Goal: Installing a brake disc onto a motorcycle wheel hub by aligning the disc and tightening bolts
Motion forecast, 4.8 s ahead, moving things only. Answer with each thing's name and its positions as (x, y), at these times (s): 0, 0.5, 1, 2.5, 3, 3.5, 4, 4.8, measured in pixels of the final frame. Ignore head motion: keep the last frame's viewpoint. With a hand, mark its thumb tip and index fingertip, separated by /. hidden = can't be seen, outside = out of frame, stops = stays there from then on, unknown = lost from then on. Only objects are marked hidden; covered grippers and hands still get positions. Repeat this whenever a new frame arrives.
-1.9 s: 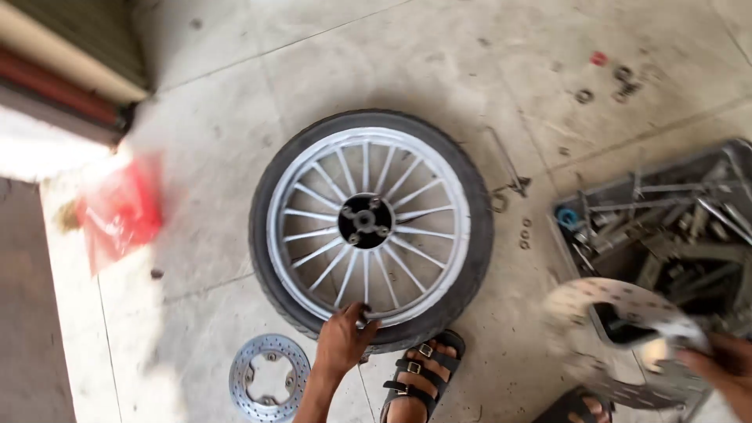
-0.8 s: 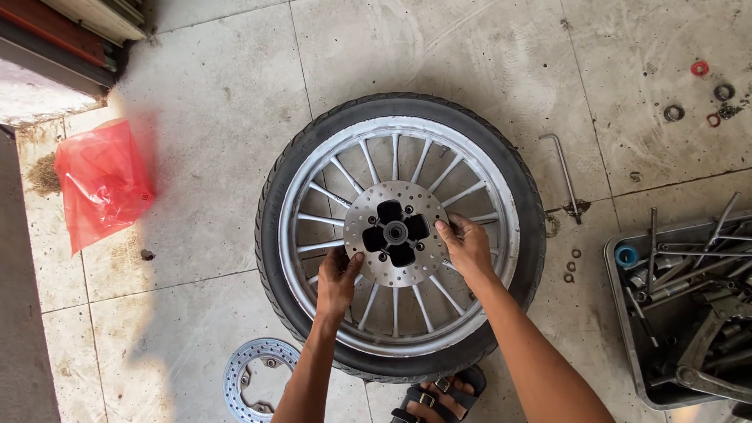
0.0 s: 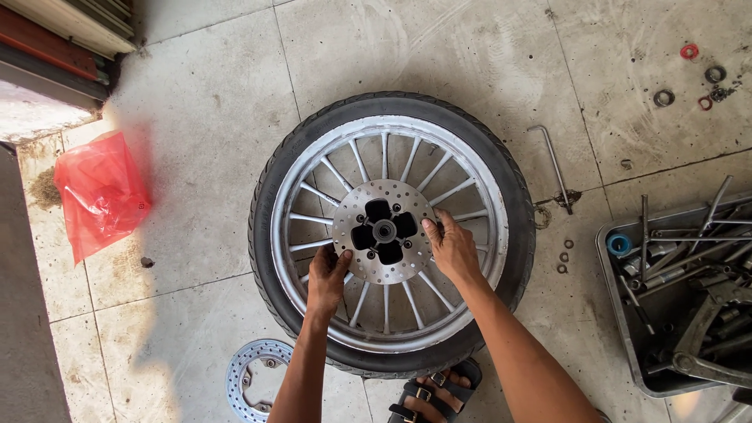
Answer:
silver drilled brake disc with cross-shaped cutout: (384, 231) (359, 223) stops
right hand: (426, 221)/(433, 215) (642, 332)/(648, 335) (629, 403)/(663, 409) (601, 411)/(600, 416) (463, 368)/(470, 348) (540, 243)/(531, 224) (391, 211)/(383, 194) (386, 199)/(386, 200)

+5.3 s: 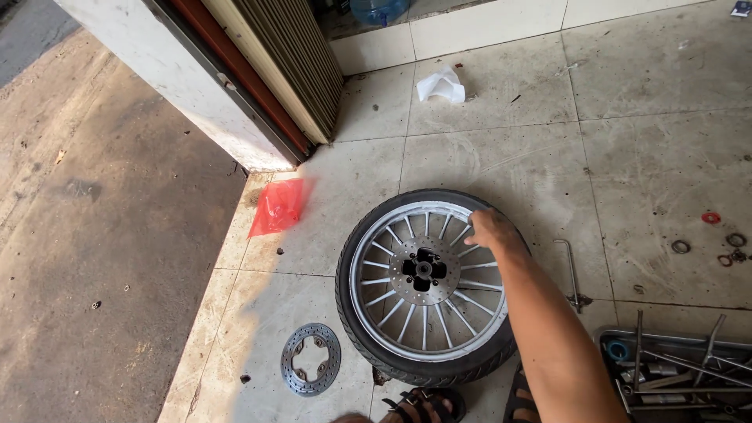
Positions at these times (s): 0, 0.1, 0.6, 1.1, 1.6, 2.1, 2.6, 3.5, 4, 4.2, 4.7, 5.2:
L-shaped hex key: (572, 274) (572, 274) (572, 274) (572, 274) (572, 274) (559, 265) (555, 265) (478, 244) (475, 239) (478, 242) (474, 228) (438, 223)
right hand: (468, 240)/(473, 225) (488, 214)/(495, 196) (573, 287)/(575, 269) (575, 334)/(584, 327) (565, 307)/(575, 302) (562, 301)/(574, 303) (555, 300)/(556, 295) (463, 269)/(473, 275) (460, 269)/(471, 272) (461, 270)/(472, 273) (458, 249)/(464, 247) (440, 245)/(437, 242)

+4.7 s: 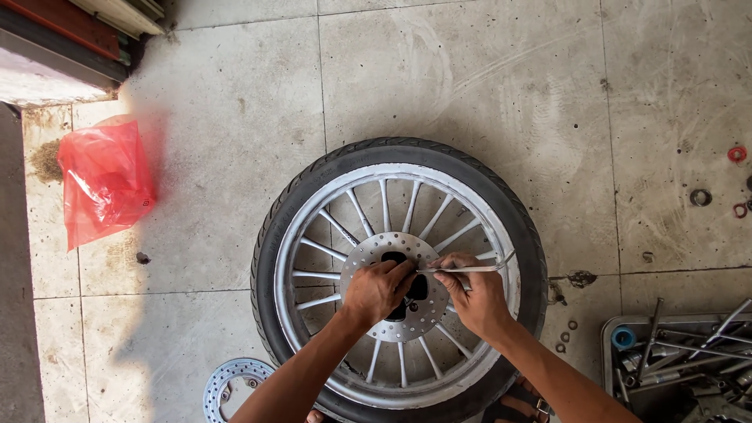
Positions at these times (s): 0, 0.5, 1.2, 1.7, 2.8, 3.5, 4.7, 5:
L-shaped hex key: (468, 269) (382, 280) (369, 292) (492, 264) (443, 284) (394, 285) (419, 268) (408, 276)
left hand: (412, 275)/(411, 266) (408, 273)/(410, 266) (401, 291)/(398, 261) (416, 275)/(407, 256) (424, 276)/(419, 266) stops
right hand: (438, 274)/(445, 269) (411, 279)/(406, 272) (405, 259)/(415, 253) (494, 246)/(513, 238) (447, 272)/(453, 264) (433, 280)/(416, 271) (455, 260)/(450, 249) (435, 272)/(427, 263)

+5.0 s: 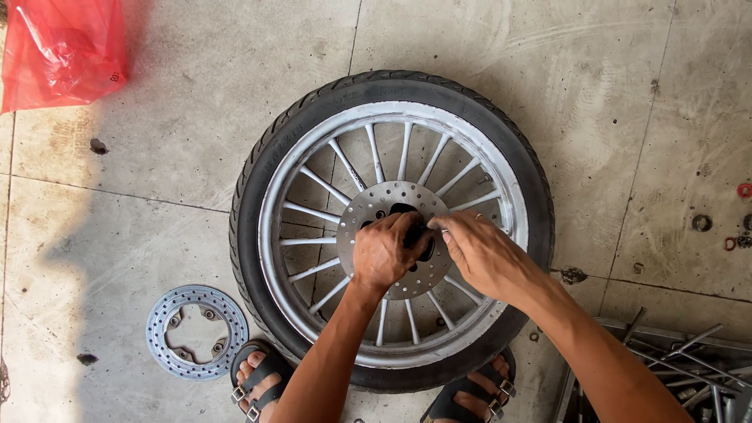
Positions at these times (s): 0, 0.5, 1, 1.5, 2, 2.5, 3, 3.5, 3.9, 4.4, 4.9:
L-shaped hex key: (444, 227) (445, 228) (488, 175) (452, 216) (561, 238) (569, 259) stops
blue bolt: hidden hidden hidden hidden hidden (437, 228) (395, 213) (363, 201) (343, 193) hidden hidden
left hand: (427, 234)/(418, 220) (427, 234)/(420, 221) (427, 235)/(418, 222) (429, 235)/(421, 222) (428, 236)/(405, 218) (407, 229)/(412, 216) (403, 217)/(364, 207) (362, 209)/(343, 197) (325, 197)/(319, 166) (321, 185)/(324, 156) (352, 185)/(330, 180)
right hand: (447, 231)/(435, 221) (442, 229)/(446, 226) (447, 225)/(442, 222) (466, 218)/(464, 213) (565, 223)/(563, 225) (571, 301)/(572, 288) (559, 392)/(560, 382) (576, 388)/(577, 380) (606, 389)/(609, 382) (615, 390)/(618, 395) (613, 399)/(635, 404)

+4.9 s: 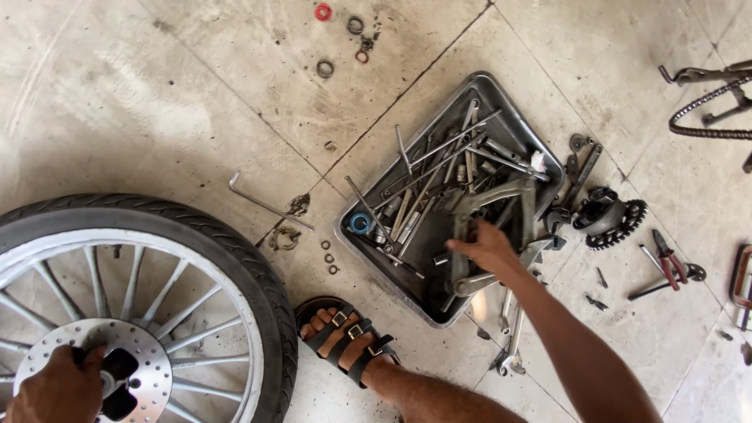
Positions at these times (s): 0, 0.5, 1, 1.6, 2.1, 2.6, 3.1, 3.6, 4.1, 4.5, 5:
silver drilled brake disc with cross-shaped cutout: (96, 380) (96, 380) (96, 380) (96, 380) (96, 380) (96, 380) (96, 380) (96, 380) (135, 396) (139, 393) (124, 404)
diamond-shaped metal scissor tool: (496, 235) (523, 177) (526, 171) (535, 180) stops
blue bolt: hidden hidden hidden hidden hidden hidden (161, 402) (172, 396) (178, 396) (180, 394) (190, 386)
left hand: (94, 351)/(73, 368) (97, 363)/(64, 369) (98, 337)/(86, 364) (94, 408)/(74, 400) outside outside outside/(169, 421) outside outside outside outside
right hand: (447, 245)/(476, 220) (481, 201)/(498, 189) (484, 204)/(503, 204) (423, 216)/(428, 190) outside outside (168, 405)/(168, 396) (185, 392)/(173, 390) (190, 394)/(177, 392) (187, 402)/(176, 386) (197, 391)/(191, 376)

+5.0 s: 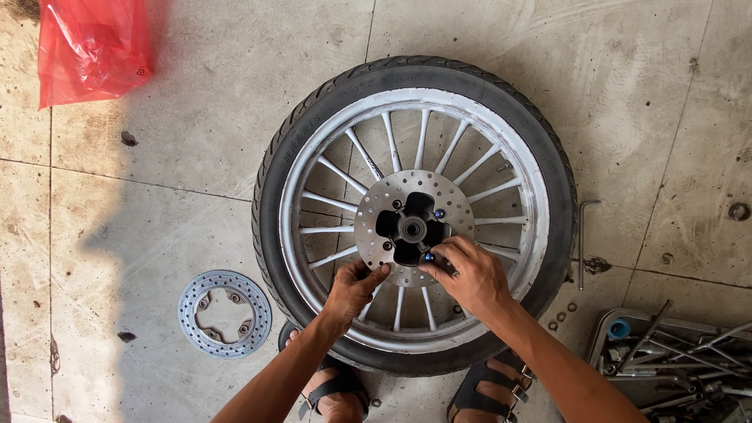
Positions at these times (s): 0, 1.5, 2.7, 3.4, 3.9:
left hand: (391, 268)/(377, 283) (379, 290)/(381, 292) (391, 251)/(386, 247) (393, 254)/(385, 249) (384, 254)/(378, 244)
right hand: (430, 264)/(437, 252) (423, 259)/(437, 247) (427, 255)/(439, 253) (428, 258)/(441, 253) (399, 256)/(389, 252)

